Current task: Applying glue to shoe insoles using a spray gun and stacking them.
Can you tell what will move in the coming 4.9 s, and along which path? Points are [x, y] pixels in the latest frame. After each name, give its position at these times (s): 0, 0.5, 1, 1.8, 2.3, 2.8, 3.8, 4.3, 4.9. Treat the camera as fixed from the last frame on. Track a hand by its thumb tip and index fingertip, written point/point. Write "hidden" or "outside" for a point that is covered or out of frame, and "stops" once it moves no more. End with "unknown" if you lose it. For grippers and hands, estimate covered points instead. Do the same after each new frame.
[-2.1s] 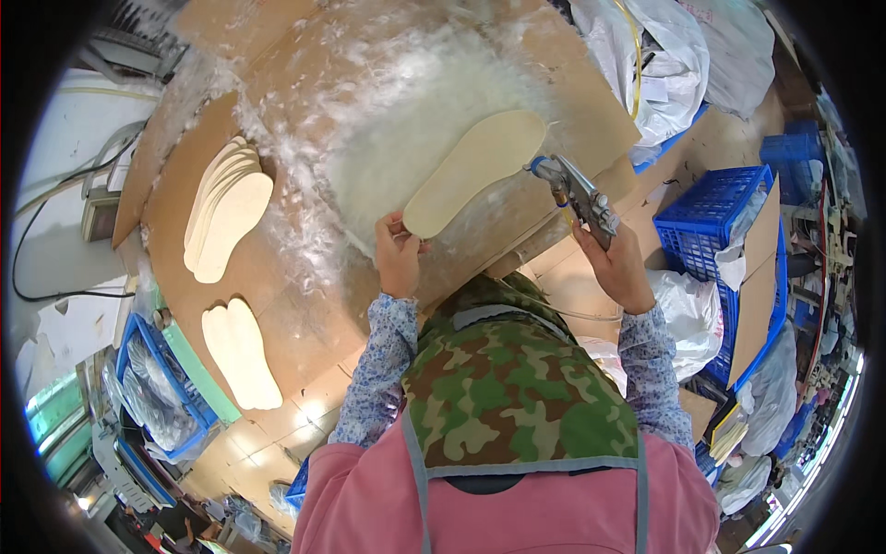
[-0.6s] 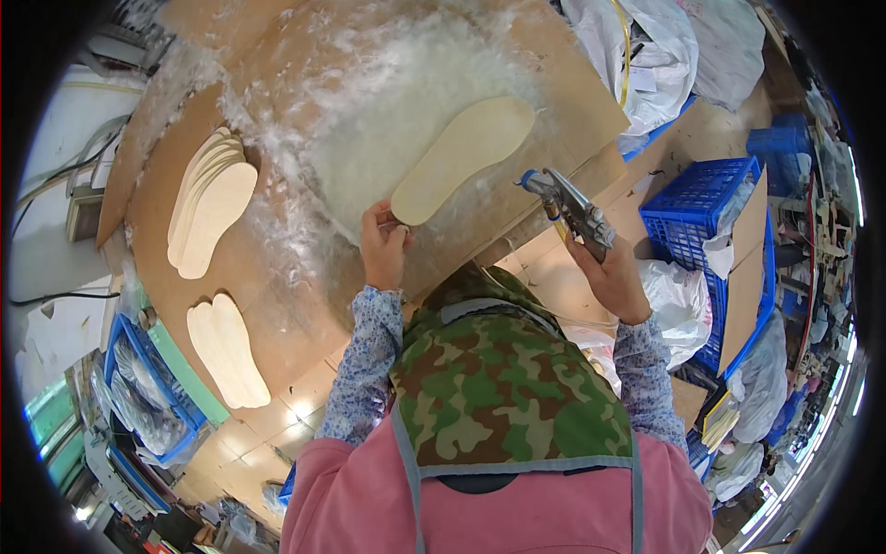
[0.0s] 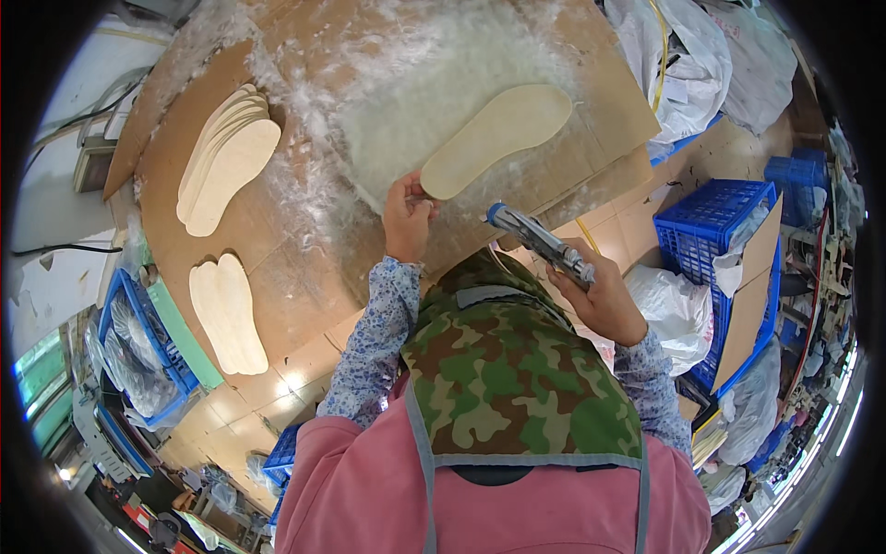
metal spray gun with blue nozzle: [543, 244] [600, 191] [636, 187] [622, 206] [573, 198] [598, 215] [567, 210] [550, 190] [598, 167]
cream shoe insole: [494, 136] [497, 135] [498, 135] [301, 276] [266, 314] [262, 313] [253, 312] stops
cream shoe insole: [231, 175] [231, 175] [231, 175] [231, 175] [231, 175] [236, 167] [495, 125] stops
left hand: [425, 202]/[420, 173] [421, 203]/[416, 174] [422, 196]/[411, 173] [283, 346]/[255, 320] [270, 367]/[248, 363] [208, 217]/[191, 220] [422, 178]/[411, 156] [417, 183]/[402, 154] [409, 184]/[408, 158]
right hand: [554, 275]/[555, 252] [599, 230]/[603, 210] [628, 222]/[631, 211] [621, 253]/[613, 230] [581, 242]/[574, 220] [591, 258]/[588, 236] [572, 246]/[572, 220] [560, 224]/[560, 203] [595, 203]/[597, 183]

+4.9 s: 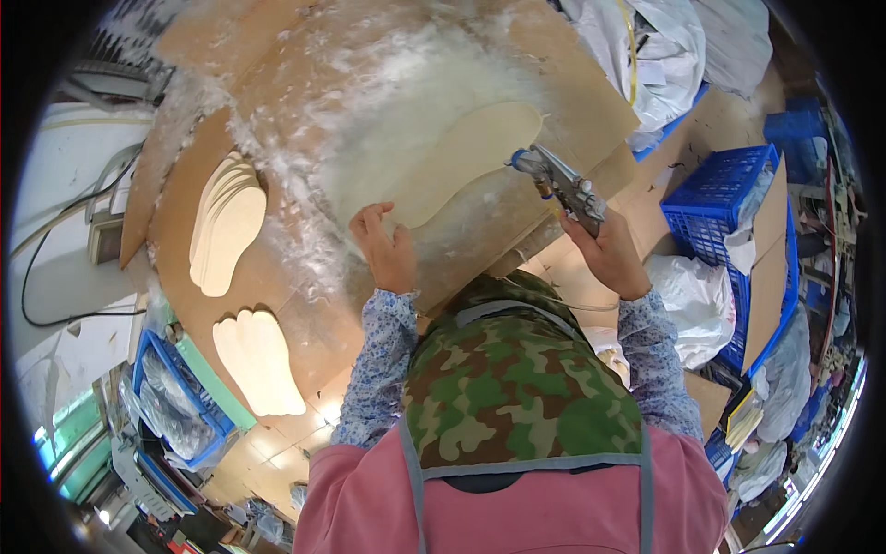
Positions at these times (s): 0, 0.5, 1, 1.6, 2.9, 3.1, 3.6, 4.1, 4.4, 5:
metal spray gun with blue nozzle: [566, 186] [594, 221] [588, 241] [595, 181] [516, 270] [556, 232] [609, 189] [571, 191] [537, 187] [568, 212]
cream shoe insole: [460, 159] [459, 159] [459, 159] [459, 159] [466, 159] [466, 157] [458, 157] [284, 314] [289, 358] [289, 358]
left hand: [391, 230]/[386, 207] [578, 200]/[595, 183] [574, 227]/[583, 212] [404, 221]/[396, 187] [397, 222]/[392, 200] [399, 219]/[393, 199] [397, 218]/[387, 192] [290, 400]/[264, 386] [320, 426]/[306, 426] [219, 271]/[196, 276]
right hand: [568, 223]/[568, 201] [569, 234]/[571, 221] [563, 255]/[565, 242] [589, 221]/[592, 207] [528, 300]/[529, 280] [556, 269]/[562, 251] [600, 226]/[603, 210] [579, 234]/[570, 214] [552, 232]/[540, 213] [566, 256]/[565, 239]

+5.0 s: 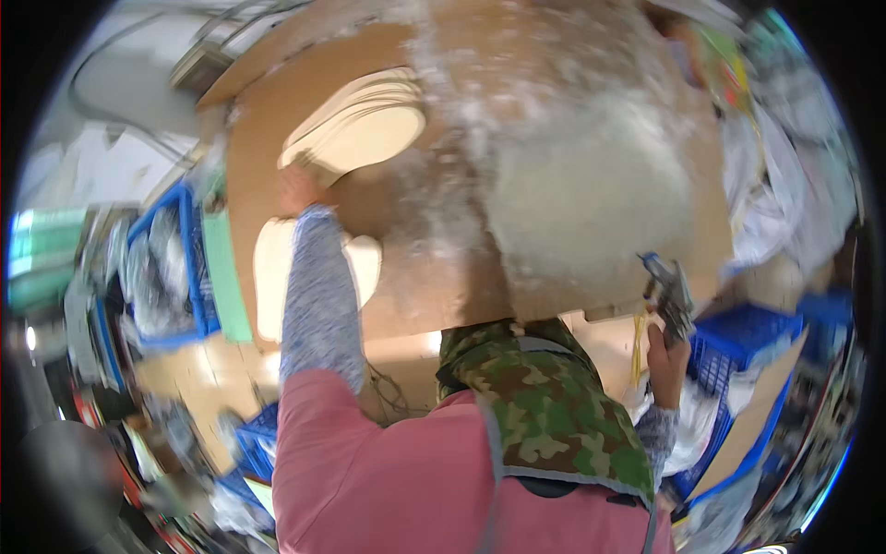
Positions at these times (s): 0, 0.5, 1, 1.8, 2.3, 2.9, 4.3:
metal spray gun with blue nozzle: [670, 295] [687, 318] [644, 320] [664, 291] [685, 289] [671, 288] [675, 321]
cream shoe insole: [360, 143] [547, 149] [604, 222] [601, 222] [598, 224] [599, 223] [587, 227]
left hand: [314, 170]/[289, 160] [461, 154]/[456, 136] [537, 240]/[528, 224] [532, 248]/[530, 223] [531, 251]/[526, 223] stops
right hand: [654, 327]/[657, 314] [669, 343]/[672, 328] [640, 353]/[646, 330] [659, 321]/[665, 307] [675, 315]/[682, 304] [664, 316]/[673, 300] [660, 352]/[670, 329]

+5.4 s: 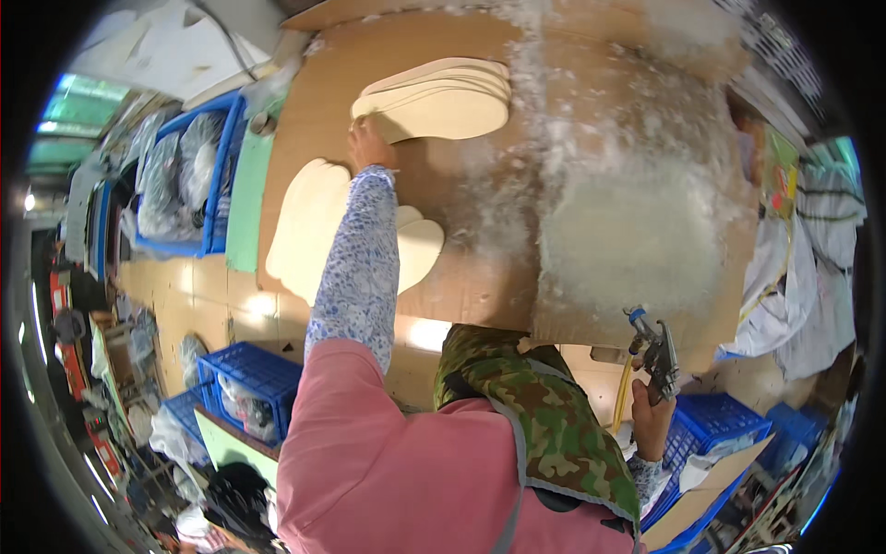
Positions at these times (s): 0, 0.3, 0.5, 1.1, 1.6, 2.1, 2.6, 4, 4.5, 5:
metal spray gun with blue nozzle: [656, 353] [664, 368] [677, 377] [651, 360] [650, 343] [678, 344] [671, 344] [628, 367] [677, 358] [702, 365]
cream shoe insole: [438, 115] [423, 108] [543, 141] [643, 273] [640, 271] [644, 273] [649, 275] [648, 278] [652, 279] [549, 339]
left hand: [376, 136]/[367, 116] [354, 128]/[349, 117] [441, 121]/[451, 108] [560, 266]/[562, 241] [556, 269]/[559, 243] [556, 268]/[561, 241] [560, 270]/[564, 243] [563, 270]/[569, 247] [564, 267]/[571, 242] [407, 330]/[387, 282]
right hand: [637, 381]/[646, 365] [647, 390]/[653, 383] [658, 398]/[665, 385] [641, 388]/[650, 369] [643, 371]/[651, 356] [665, 368]/[675, 357] [659, 368]/[668, 357] [620, 395]/[632, 379] [659, 382]/[666, 375] [682, 393]/[689, 375]

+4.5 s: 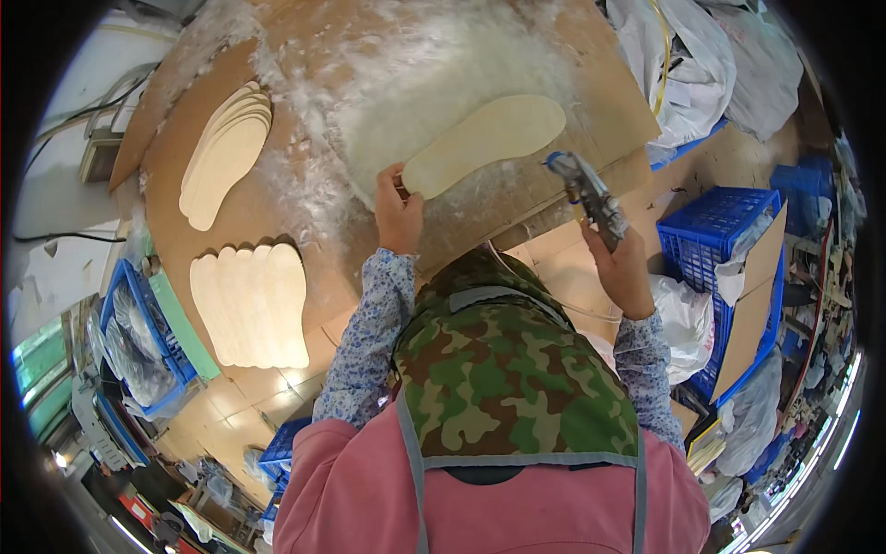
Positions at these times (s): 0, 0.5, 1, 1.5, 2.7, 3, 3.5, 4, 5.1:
metal spray gun with blue nozzle: [590, 195] [625, 184] [568, 178] [562, 185] [567, 199] [587, 211] [556, 223] [534, 208] [586, 182]
cream shoe insole: [482, 141] [264, 333] [314, 326] [311, 316] [234, 274] stops
cream shoe insole: [226, 172] [226, 172] [226, 172] [226, 172] [228, 167] [242, 91] [494, 131] stops
row of overlapping cream insoles: [221, 307] [221, 307] [221, 307] [196, 369] [194, 319] stops
left hand: [413, 194]/[402, 167] [285, 359]/[251, 333] [338, 366]/[306, 360] [346, 311]/[318, 290] [195, 223]/[183, 217] [182, 154]/[179, 126] [422, 199]/[410, 169] [421, 199]/[413, 171] [427, 190]/[414, 169]
right hand: [585, 234]/[591, 220] [624, 228]/[618, 203] [577, 223]/[565, 202] [571, 227]/[560, 207] [563, 240]/[566, 226] [579, 247]/[583, 239] [564, 259]/[564, 231] [545, 242]/[545, 219] [589, 213]/[596, 193]

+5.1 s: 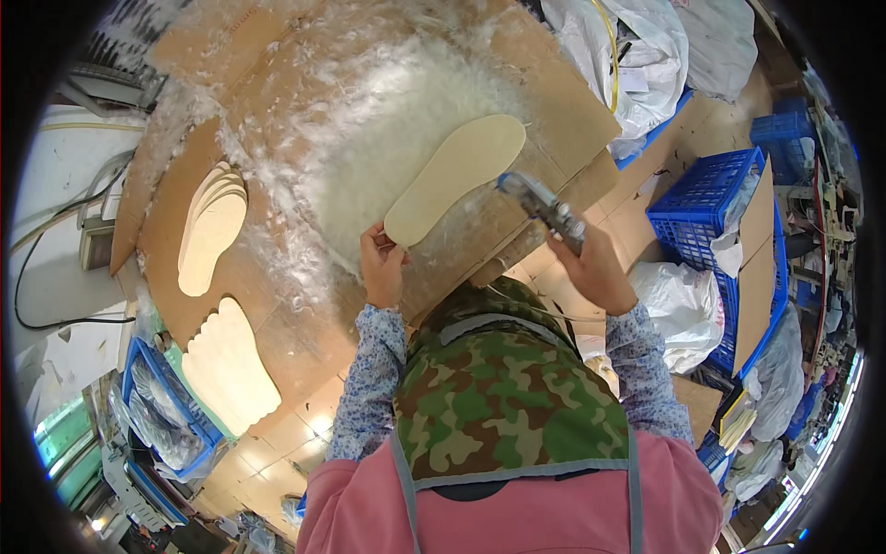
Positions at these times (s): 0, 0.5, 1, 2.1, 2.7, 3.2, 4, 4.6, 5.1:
metal spray gun with blue nozzle: [545, 208] [558, 191] [571, 184] [543, 222] [508, 263] [578, 187] [475, 205] [553, 232] [574, 228]
cream shoe insole: [453, 175] [453, 174] [452, 174] [447, 177] [449, 176] [411, 203] [245, 362] [248, 352] [248, 352]
cream shoe insole: [210, 242] [210, 242] [210, 242] [210, 242] [210, 242] [210, 242] [210, 242] [214, 237] [424, 166]
left hand: [400, 242]/[385, 224] [400, 243]/[385, 222] [400, 243]/[385, 222] [402, 240]/[393, 219] [402, 239]/[396, 217] [385, 242]/[373, 212] [271, 397]/[250, 401] [182, 281]/[174, 278] [345, 207]/[344, 201]
right hand: [553, 239]/[557, 217] [565, 224]/[568, 204] [575, 216]/[584, 207] [545, 258]/[549, 244] [523, 296]/[518, 270] [579, 235]/[571, 216] [494, 246]/[481, 227] [552, 277]/[551, 252] [569, 268]/[565, 249]

